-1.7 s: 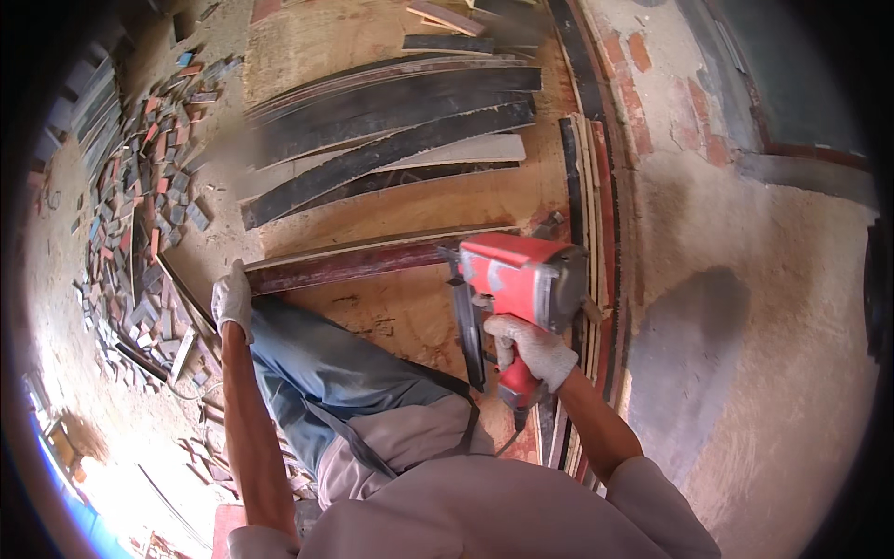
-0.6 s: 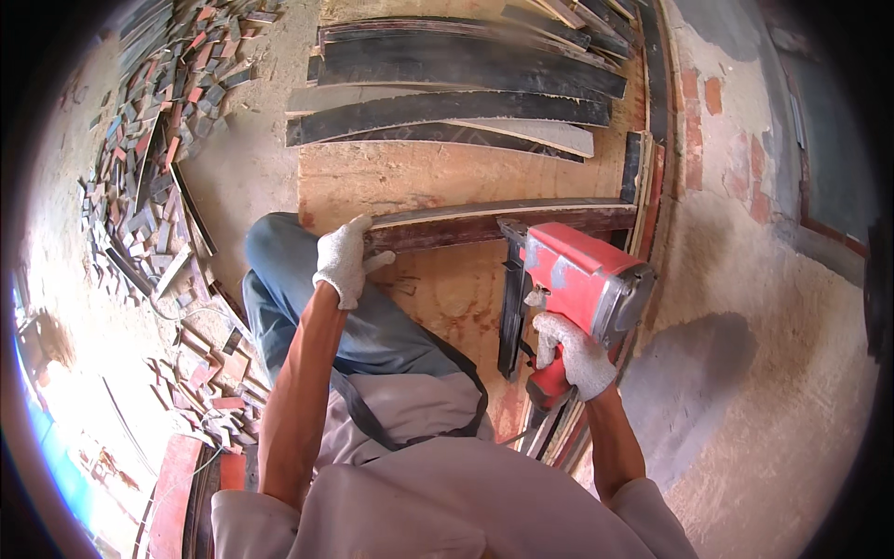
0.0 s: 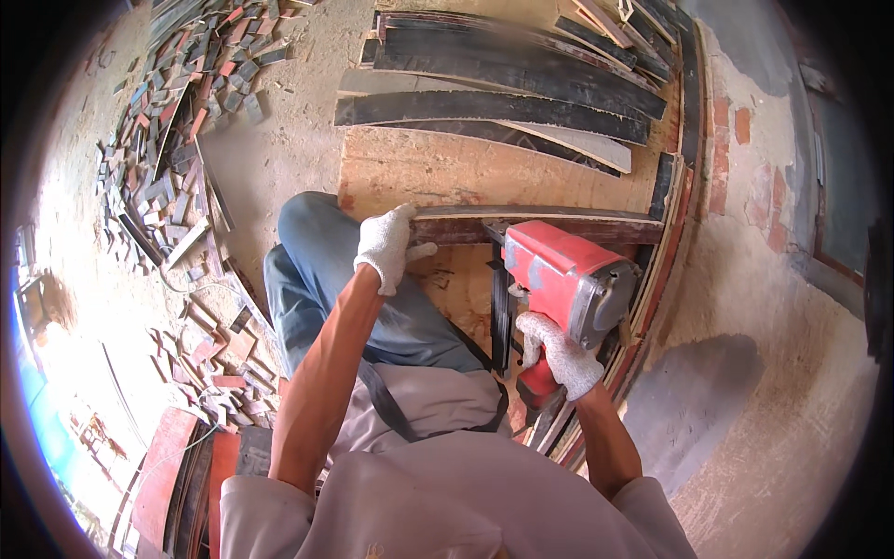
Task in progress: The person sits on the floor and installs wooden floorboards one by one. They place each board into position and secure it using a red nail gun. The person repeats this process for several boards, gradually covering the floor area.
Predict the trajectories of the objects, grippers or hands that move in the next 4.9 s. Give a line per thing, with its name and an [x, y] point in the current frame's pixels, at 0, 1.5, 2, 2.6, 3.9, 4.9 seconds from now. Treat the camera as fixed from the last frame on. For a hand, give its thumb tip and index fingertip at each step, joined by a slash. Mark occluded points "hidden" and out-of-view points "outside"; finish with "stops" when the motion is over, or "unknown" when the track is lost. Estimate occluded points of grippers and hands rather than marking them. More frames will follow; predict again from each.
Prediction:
red nail gun: [553, 286] [547, 292] [538, 286] [535, 303] stops
dark red and black layered board: [531, 224] [475, 172] stops
silver strip of nails: hidden hidden hidden hidden outside [416, 254]
silver strip of nails: hidden hidden hidden hidden outside [527, 348]
left hand: [412, 206]/[420, 211] [522, 271]/[534, 256] [446, 418]/[444, 409] [397, 22]/[381, 4] outside [458, 271]/[451, 273]
right hand: [524, 317]/[525, 336] [555, 313]/[558, 330] [544, 297]/[513, 286] [618, 243]/[629, 265] outside [531, 367]/[538, 345]

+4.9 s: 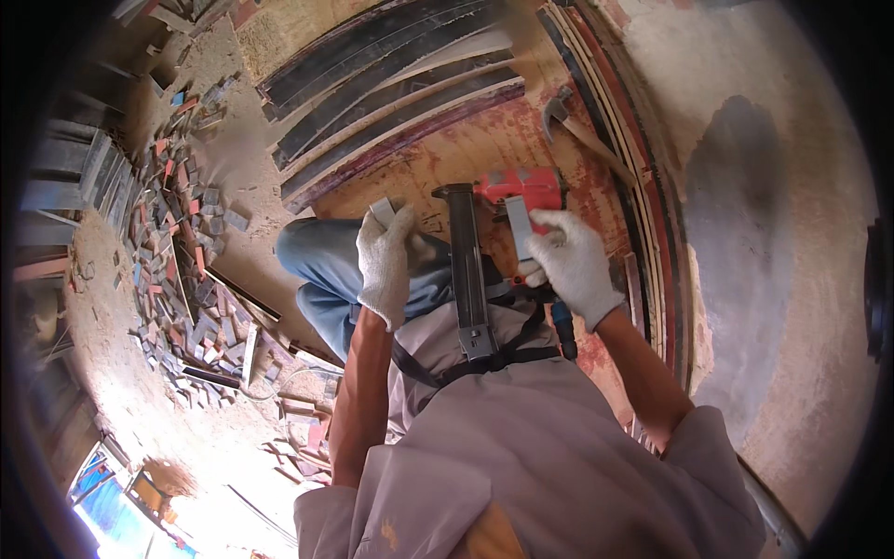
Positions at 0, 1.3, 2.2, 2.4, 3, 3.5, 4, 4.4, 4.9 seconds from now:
red nail gun: [511, 198] [511, 198] [511, 198] [511, 198] [518, 205] [582, 125] [599, 86] [590, 146] [527, 154]
dark red and black layered board: [398, 129] [398, 129] [398, 129] [398, 129] [398, 129] [398, 129] [398, 129] [420, 131] [473, 131]
silver strip of nails: [381, 214] [456, 280] [461, 213] [461, 213] [460, 200] [497, 112] [525, 85] hidden hidden
silver strip of nails: [518, 226] [505, 259] [493, 277] [474, 274] [465, 248] [490, 189] [534, 148] hidden hidden
left hand: [412, 201]/[416, 209] [428, 233]/[455, 227] [468, 305]/[444, 275] [486, 311]/[445, 277] [474, 317]/[431, 283] [495, 243]/[449, 210] [358, 176]/[326, 174] [305, 178]/[319, 185] [368, 181]/[381, 181]
right hand: [530, 238]/[530, 220] [493, 287]/[490, 262] [502, 291]/[495, 275] [499, 287]/[486, 268] [532, 200]/[523, 209] [574, 143]/[567, 143] [591, 104]/[566, 103] [577, 186]/[594, 208] [515, 193]/[531, 209]

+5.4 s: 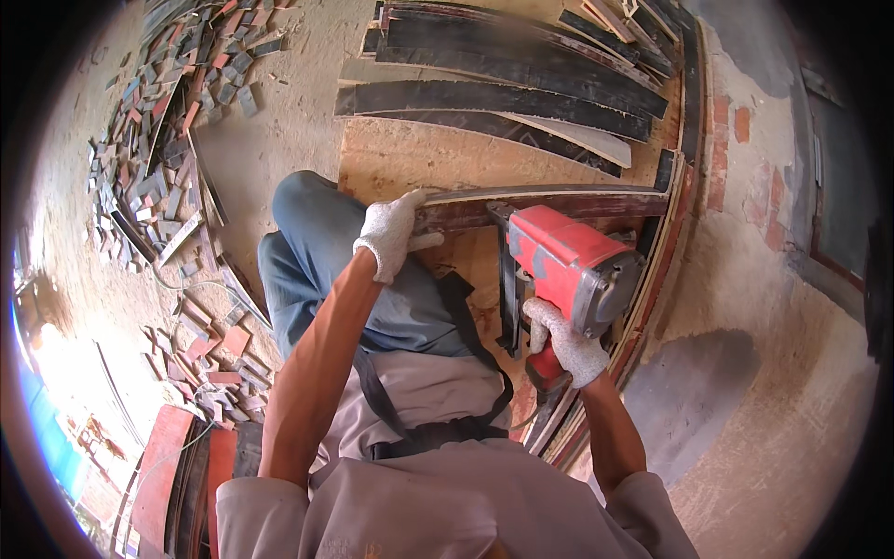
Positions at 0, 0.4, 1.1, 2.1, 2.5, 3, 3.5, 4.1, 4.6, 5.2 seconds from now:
red nail gun: [562, 274] [538, 276] [528, 272] [509, 299] stops
black plywood strip: [496, 98] [496, 98] [496, 98] [509, 101] [489, 120] [463, 187] [477, 192] [470, 195] [467, 172] [464, 185]
grey and reddish plywood strip: [531, 123] [531, 123] [531, 123] [531, 123] [499, 96] [469, 167] [494, 160] [494, 160] [494, 160] [485, 167]
left hand: [420, 192]/[431, 199] [421, 192]/[434, 198] [422, 188]/[432, 208] [265, 149]/[246, 134] [351, 82]/[344, 69] [328, 161]/[320, 136] [324, 131]/[319, 127] [325, 134]/[315, 132] [307, 133]/[307, 131] [320, 145]/[307, 141]
right hand: [529, 304]/[532, 327] [510, 311]/[512, 329] [496, 311]/[498, 318] [627, 134]/[649, 133] [614, 169]/[626, 154] [597, 230]/[607, 222] [622, 247]/[620, 235] [611, 235]/[605, 226] [613, 217]/[608, 208] [603, 213]/[602, 206]

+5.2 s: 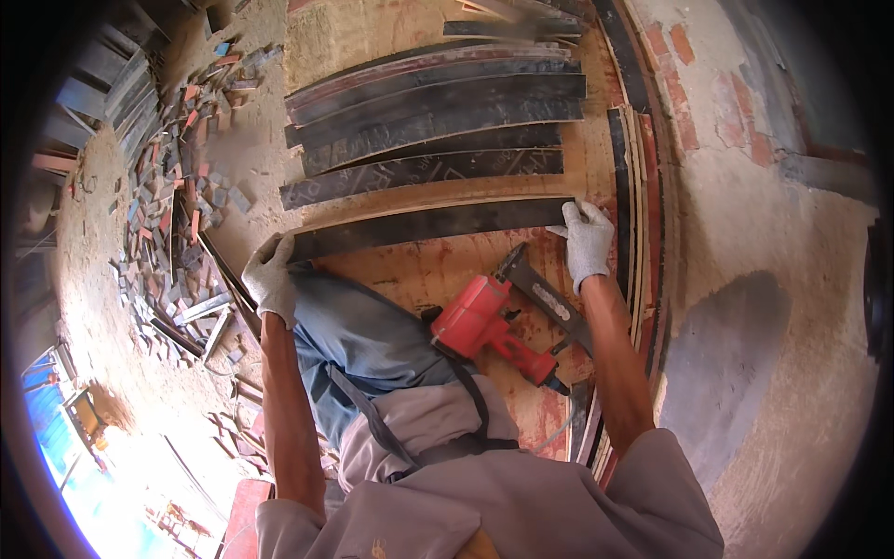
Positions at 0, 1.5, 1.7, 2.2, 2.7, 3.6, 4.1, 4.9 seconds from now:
red nail gun: [489, 319] [489, 319] [489, 319] [489, 319] [511, 322] [629, 248] [600, 248] [580, 247]
grey and reddish plywood strip: [430, 205] [464, 203] [469, 204] [475, 200] [475, 197] [466, 202] [445, 202] [412, 212]
left hand: [288, 236]/[280, 233] [470, 237]/[467, 203] [480, 219]/[471, 207] [475, 213]/[470, 208] [477, 207]/[471, 206] [480, 207]/[471, 209] [482, 206]/[473, 207] [472, 202]/[464, 199]
right hand: [568, 203]/[568, 195] [563, 214]/[564, 216] [562, 214]/[564, 218] [533, 301]/[557, 262] [514, 356]/[538, 304] [611, 275]/[606, 278] [583, 282]/[582, 293] [562, 282]/[553, 279]

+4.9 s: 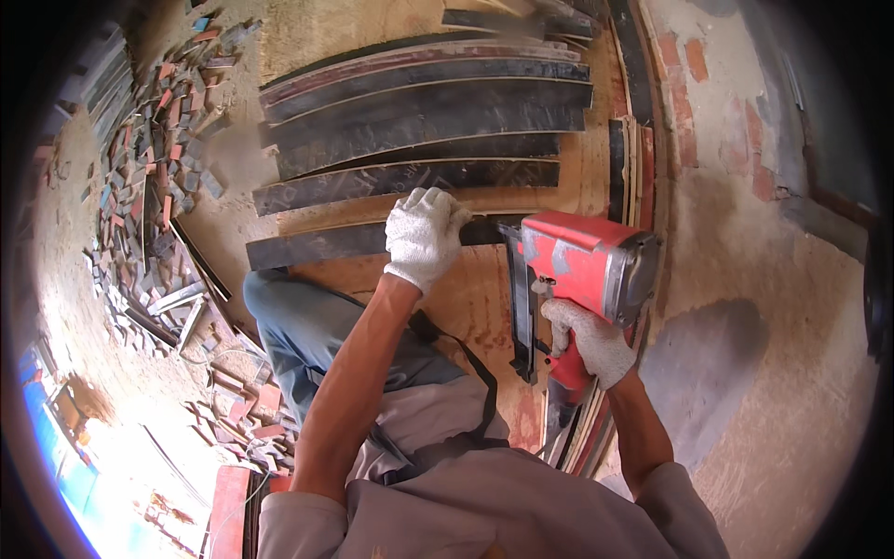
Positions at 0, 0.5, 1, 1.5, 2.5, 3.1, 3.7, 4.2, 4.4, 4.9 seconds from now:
red nail gun: [573, 274] [576, 283] [582, 305] [557, 299] [537, 306] [510, 307] [470, 313] [464, 315] [465, 314] [452, 318]
black plywood strip: [398, 236] [414, 233] [457, 240] [474, 244] [474, 240] [476, 238] [478, 235] [470, 236] [471, 234] [476, 227]
grey and reddish plywood strip: [398, 219] [413, 214] [454, 215] [473, 219] [472, 216] [472, 219] [473, 216] [464, 218] [464, 215] [470, 208]
left hand: [463, 211]/[454, 208] [264, 232]/[261, 262] [340, 260]/[339, 238] [351, 247]/[362, 240] [351, 247]/[366, 239] [351, 244]/[367, 239] [385, 265]/[375, 242] [369, 246]/[378, 242] [390, 264]/[379, 248] [381, 257]/[376, 243]
right hand: [551, 306]/[541, 300] [552, 309]/[540, 293] [556, 324]/[554, 338] [532, 322]/[533, 335] [510, 336]/[509, 344] [486, 332]/[484, 345] [456, 351]/[466, 361] [449, 351]/[457, 357] [449, 349]/[455, 353] [439, 355]/[450, 358]

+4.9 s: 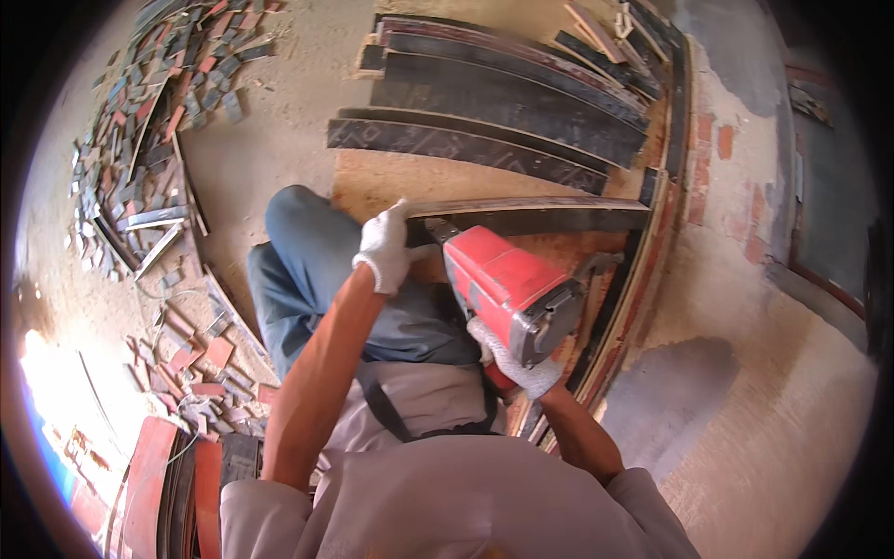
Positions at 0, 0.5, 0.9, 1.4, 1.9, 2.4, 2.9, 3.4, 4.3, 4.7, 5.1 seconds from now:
red nail gun: [506, 291] [611, 287] [617, 282] [600, 319] [508, 311] [518, 319] stops
black plywood strip: [524, 221] [517, 220] [516, 223] [504, 226] [434, 239] [145, 137] hidden hidden hidden hidden hidden
grey and reddish plywood strip: [524, 203] [520, 200] [519, 202] [505, 206] [437, 227] [136, 137] hidden hidden hidden hidden hidden
black plywood strip with lettering: [468, 147] [468, 147] [468, 147] [468, 147] [468, 147] [468, 147] [472, 176] [467, 192] [515, 160] [470, 227] [461, 229]
black plywood strip: [475, 124] [475, 124] [475, 124] [475, 124] [475, 124] [475, 124] [472, 158] [464, 182] [454, 205] [457, 207] [462, 210]
left hand: [428, 221]/[419, 209] [395, 193]/[407, 196] [393, 193]/[405, 197] [367, 195]/[383, 194] [256, 240]/[274, 201] [149, 262]/[137, 249] [340, 156]/[326, 114] [334, 158]/[322, 135] [338, 176]/[334, 147] [322, 165]/[312, 152] [314, 165]/[308, 164]
right hand: [474, 327]/[482, 332] [570, 307]/[567, 320] [579, 302]/[570, 307] [554, 338]/[557, 328] [491, 338]/[522, 306] [596, 216]/[617, 203] [578, 215]/[608, 191] [597, 227]/[594, 212] [643, 248]/[634, 239] [601, 257]/[595, 248] [591, 257]/[585, 252]

